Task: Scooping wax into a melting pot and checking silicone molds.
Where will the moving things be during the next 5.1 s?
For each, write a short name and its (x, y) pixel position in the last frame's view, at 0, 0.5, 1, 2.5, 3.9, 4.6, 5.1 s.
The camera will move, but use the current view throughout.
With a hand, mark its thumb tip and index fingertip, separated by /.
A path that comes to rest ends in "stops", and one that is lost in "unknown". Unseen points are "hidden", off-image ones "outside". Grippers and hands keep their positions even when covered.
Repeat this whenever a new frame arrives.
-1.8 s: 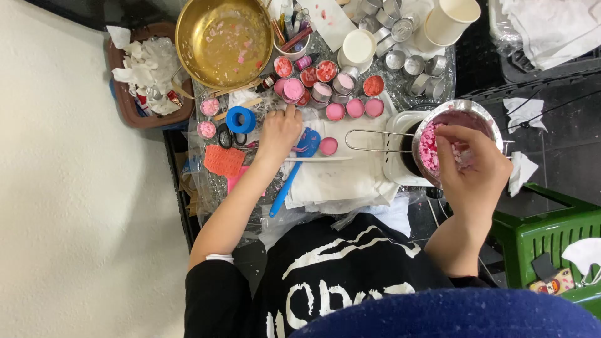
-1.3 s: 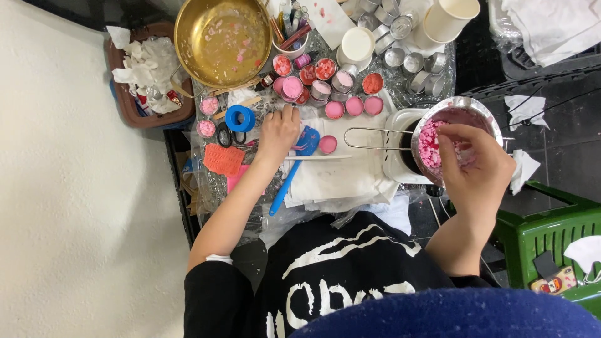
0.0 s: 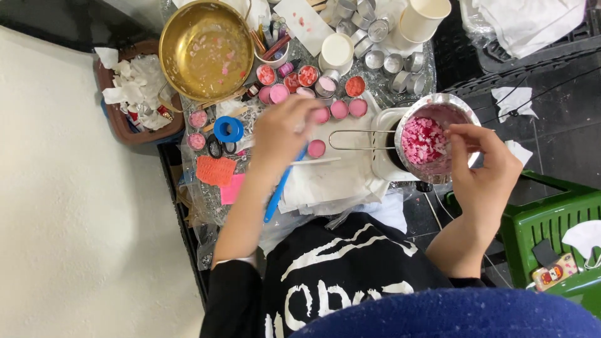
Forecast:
blue silicone spatula: (284, 182) (284, 182) hidden (280, 184) (284, 96) (404, 143) (405, 135)
left hand: (316, 116)/(320, 105) (277, 133)/(282, 130) (356, 122)/(354, 116) (291, 170)/(279, 159) (286, 103)/(286, 97) (430, 153)/(417, 149) (427, 149)/(410, 138)
right hand: (456, 134)/(458, 129) (436, 132)/(438, 125) (446, 136)/(451, 130) (287, 137)/(292, 132) (442, 139)/(447, 129) (443, 158)/(449, 141) (441, 149)/(446, 134)

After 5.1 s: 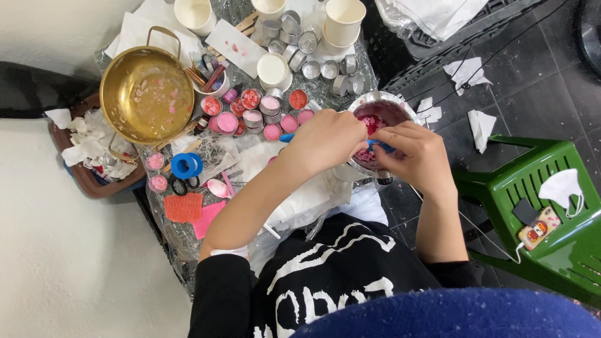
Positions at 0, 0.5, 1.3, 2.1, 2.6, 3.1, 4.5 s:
blue silicone spatula: (340, 142) (333, 137) (327, 139) (332, 137) (336, 147) (317, 147) (321, 145)
left hand: (365, 150)/(347, 143) (355, 143)/(347, 138) (339, 137)/(340, 142) (339, 138)/(341, 136) (347, 150)/(350, 145) (328, 151)/(334, 139) (327, 150)/(333, 143)
right hand: (376, 147)/(374, 134) (404, 133)/(393, 118) (392, 129)/(388, 124) (384, 129)/(392, 124) (389, 118)/(391, 121) (395, 132)/(387, 114) (389, 136)/(380, 123)

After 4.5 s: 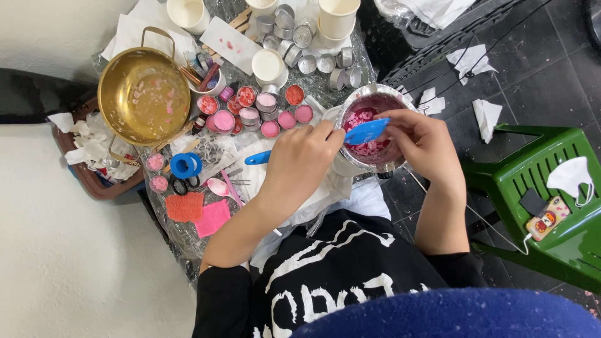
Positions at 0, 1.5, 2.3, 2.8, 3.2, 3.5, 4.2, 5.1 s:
blue silicone spatula: (319, 143) (334, 134) (327, 130) (326, 134) (316, 127) (314, 127) (315, 129) (303, 132)
left hand: (325, 147)/(331, 140) (360, 146)/(344, 134) (350, 138)/(345, 126) (344, 139)/(353, 128) (334, 132)/(335, 129) (326, 131)/(332, 127) (342, 141)/(335, 132) (329, 142)/(322, 129)
right hand: (389, 131)/(380, 118) (395, 134)/(393, 120) (385, 142)/(392, 115) (372, 127)/(373, 122) (388, 133)/(388, 120) (384, 138)/(393, 133) (373, 140)/(376, 118) (395, 127)/(396, 115)

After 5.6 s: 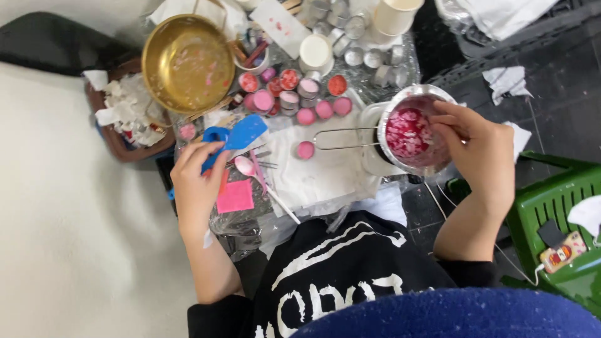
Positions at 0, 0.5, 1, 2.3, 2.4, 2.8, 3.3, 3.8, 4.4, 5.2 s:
blue silicone spatula: (219, 153) (175, 156) (184, 108) (175, 105) stops
pink rectangular silicone mold: (235, 195) (235, 195) (235, 195) (229, 214) (226, 215) (249, 198) (300, 192) (409, 147) (412, 146) (413, 156)
left hand: (226, 154)/(218, 144) (177, 160)/(170, 147) (186, 106)/(182, 100) (222, 219)/(219, 207) (220, 221)/(214, 206) (242, 209)/(231, 199) (287, 209)/(276, 194) (403, 161)/(402, 144) (405, 161)/(408, 146) (404, 167)/(414, 156)
right hand: (443, 126)/(441, 105) (436, 129)/(416, 99) (409, 121)/(395, 87) (240, 191)/(233, 183) (240, 190)/(233, 184) (270, 191)/(265, 183) (328, 189)/(329, 179) (443, 152)/(454, 133) (444, 147)/(454, 142) (440, 161)/(450, 150)

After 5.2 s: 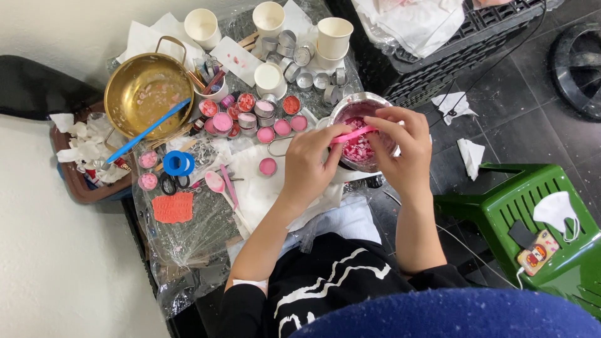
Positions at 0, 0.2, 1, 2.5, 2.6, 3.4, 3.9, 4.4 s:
left hand: (343, 142)/(347, 128) (344, 144)/(350, 129) (343, 145)/(350, 129) (350, 145)/(354, 127) (350, 144)/(353, 127) (344, 142)/(341, 125) (338, 140)/(332, 123) (334, 140)/(328, 123)
right hand: (372, 133)/(373, 117) (371, 132)/(374, 123) (355, 145)/(361, 127) (360, 136)/(366, 127) (359, 137)/(364, 132) (393, 123)/(391, 115) (375, 124)/(379, 116) (375, 135)/(381, 128)

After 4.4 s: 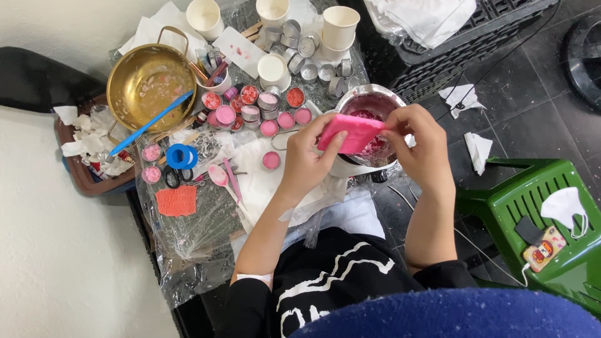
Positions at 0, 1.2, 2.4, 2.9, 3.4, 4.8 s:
pink rectangular silicone mold: (351, 133) (358, 136) (357, 145) (358, 140) (361, 137) (349, 132)
left hand: (343, 134)/(337, 117) (347, 135)/(343, 118) (353, 141)/(342, 130) (352, 139)/(341, 128) (356, 141)/(344, 134) (344, 136)/(328, 125)
right hand: (385, 129)/(392, 122) (389, 128)/(399, 123) (390, 131)/(394, 128) (380, 136)/(390, 131) (382, 131)/(387, 129) (370, 147)/(379, 141)

